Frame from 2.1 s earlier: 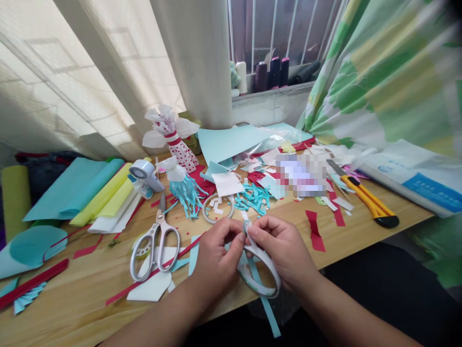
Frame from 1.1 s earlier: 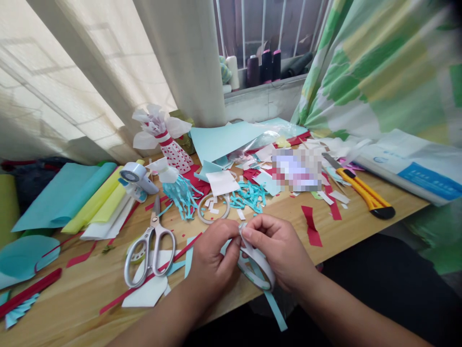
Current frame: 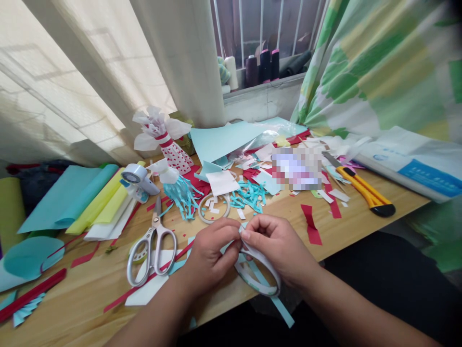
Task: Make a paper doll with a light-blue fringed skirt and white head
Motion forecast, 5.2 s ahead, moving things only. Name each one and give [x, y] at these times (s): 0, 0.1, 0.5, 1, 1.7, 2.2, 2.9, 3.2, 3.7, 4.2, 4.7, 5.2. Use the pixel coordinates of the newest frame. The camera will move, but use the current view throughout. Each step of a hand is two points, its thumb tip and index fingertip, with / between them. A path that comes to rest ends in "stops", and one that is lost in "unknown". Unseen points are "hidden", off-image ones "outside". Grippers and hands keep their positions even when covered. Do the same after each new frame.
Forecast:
white double-sided tape roll: [258, 272] [258, 272] [257, 279] [248, 291] [268, 295] [286, 309] [323, 322] [330, 314] [338, 304] [273, 288] [260, 292] [257, 288]
narrow light-blue paper strip: [267, 287] [267, 287] [266, 287] [260, 285] [251, 281] [219, 287] [212, 297] [208, 296] [204, 293] [237, 272] [236, 276] [232, 276]
left hand: [237, 244]/[249, 247] [239, 245]/[250, 247] [241, 238]/[242, 254] [222, 222]/[223, 241] [215, 215]/[231, 226] [218, 217]/[221, 238] [242, 246]/[229, 245] [237, 241]/[227, 244] [230, 222]/[226, 232] [230, 223]/[230, 231] [228, 228]/[230, 238] [228, 231]/[233, 241]
right hand: [239, 231]/[248, 240] [239, 232]/[249, 241] [235, 238]/[245, 247] [230, 263]/[225, 235] [239, 257]/[237, 238] [242, 247]/[251, 259] [278, 227]/[292, 256] [291, 220]/[305, 248] [308, 211]/[322, 239] [254, 226]/[259, 240] [238, 238]/[246, 252] [235, 236]/[243, 253]

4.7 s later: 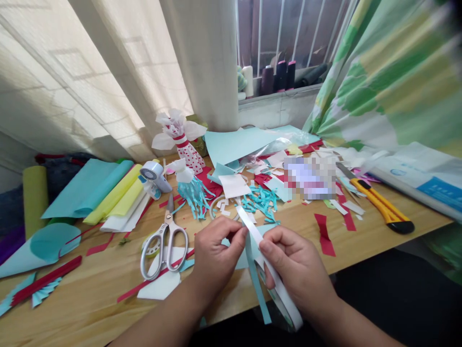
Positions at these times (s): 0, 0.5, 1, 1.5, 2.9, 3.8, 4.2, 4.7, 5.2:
white double-sided tape roll: [280, 294] [276, 290] [278, 291] [279, 291] [278, 299] [278, 300] [274, 302] [271, 300] [280, 318]
narrow light-blue paper strip: [254, 277] [250, 276] [250, 275] [250, 273] [247, 273] [246, 270] [246, 269] [241, 266] [235, 249]
left hand: [245, 230]/[247, 239] [246, 232]/[250, 242] [245, 231]/[249, 245] [243, 231]/[248, 247] [231, 214]/[236, 225] [240, 228]/[237, 247] [238, 228]/[234, 247] [236, 226]/[230, 243] [224, 217]/[221, 234]
right hand: [258, 239]/[264, 254] [254, 237]/[261, 255] [253, 237]/[260, 255] [250, 237]/[259, 254] [243, 242]/[253, 256] [240, 238]/[250, 253] [239, 240]/[247, 238] [236, 247]/[240, 259] [235, 267]/[245, 288]

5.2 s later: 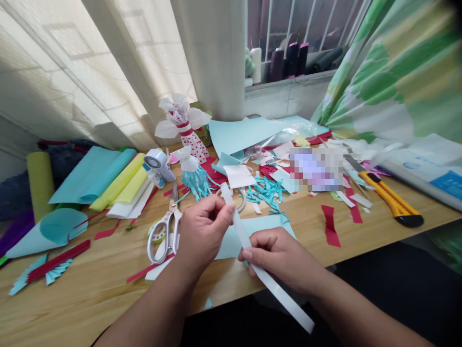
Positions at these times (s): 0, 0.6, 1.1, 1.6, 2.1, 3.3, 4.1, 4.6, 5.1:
white double-sided tape roll: [287, 302] [294, 305] [306, 306] [312, 297] hidden hidden [306, 205] [137, 264] [115, 245]
narrow light-blue paper strip: [242, 236] [225, 224] [231, 225] [255, 255] [253, 255] [238, 250] hidden hidden hidden
left hand: [231, 205]/[228, 221] [206, 187]/[205, 198] [203, 189]/[182, 170] [257, 260]/[248, 268] [248, 263]/[253, 253] [236, 250]/[243, 256] unknown
right hand: [241, 254]/[252, 274] [242, 270]/[249, 285] [253, 267]/[256, 278] [266, 264]/[251, 241] [266, 253]/[268, 260] [288, 216]/[282, 224] [295, 233]/[262, 210] outside [134, 275]/[127, 280]

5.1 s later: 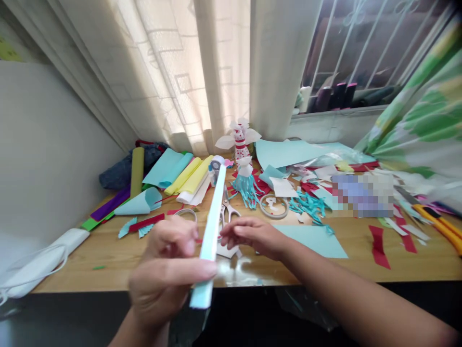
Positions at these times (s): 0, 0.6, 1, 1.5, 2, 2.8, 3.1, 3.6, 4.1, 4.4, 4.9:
narrow light-blue paper strip: hidden [330, 201] [331, 223] [343, 225] [306, 204] [297, 204] [307, 211] [311, 204] [307, 202] [307, 212] [317, 224]
right hand: [227, 231]/[214, 237] [318, 217]/[328, 227] [343, 194]/[351, 209] [381, 184]/[378, 190] [351, 207]/[345, 206] [317, 226]/[324, 235] [329, 224]/[332, 237] [326, 223]/[333, 235] [325, 225]/[333, 239] [328, 226]/[333, 241] [320, 229]/[325, 237]

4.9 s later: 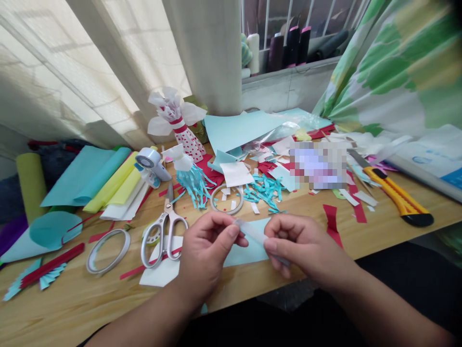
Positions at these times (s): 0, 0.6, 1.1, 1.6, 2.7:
narrow light-blue paper strip: [257, 236] [265, 238] [261, 239] [263, 242] [263, 244]
left hand: [236, 228]/[237, 228] [255, 229]/[248, 236] [260, 235]/[256, 241] [259, 240]/[259, 250] [259, 245]/[260, 255]
right hand: [259, 243]/[269, 250] [275, 237]/[265, 230] [263, 237]/[259, 241] [263, 240]/[260, 248] [266, 240]/[262, 246]

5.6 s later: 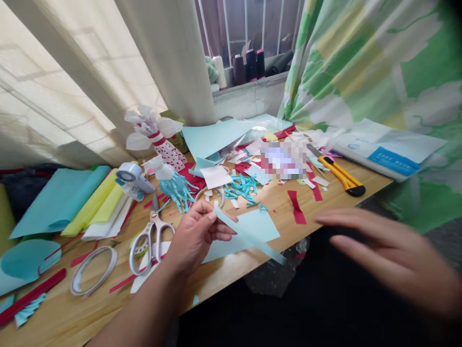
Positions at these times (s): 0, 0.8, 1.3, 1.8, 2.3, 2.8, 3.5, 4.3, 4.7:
narrow light-blue paper strip: [250, 237] [234, 235] [224, 227] [230, 235] [233, 233] [227, 228] [233, 225] [223, 213] [228, 211]
left hand: [222, 212]/[212, 215] [219, 220]/[215, 225] [217, 220]/[215, 219] [215, 213]/[212, 222] [212, 209]/[208, 219] [213, 209]/[207, 219] [203, 205]/[198, 212] [192, 207]/[193, 206] [191, 205]/[192, 204]
right hand: [333, 251]/[322, 231] [239, 238]/[223, 224] [239, 240]/[223, 224] [233, 238]/[227, 205] [235, 238]/[229, 222] [247, 241]/[227, 225] [246, 231]/[239, 222] [250, 240]/[239, 225] [259, 225]/[248, 208]

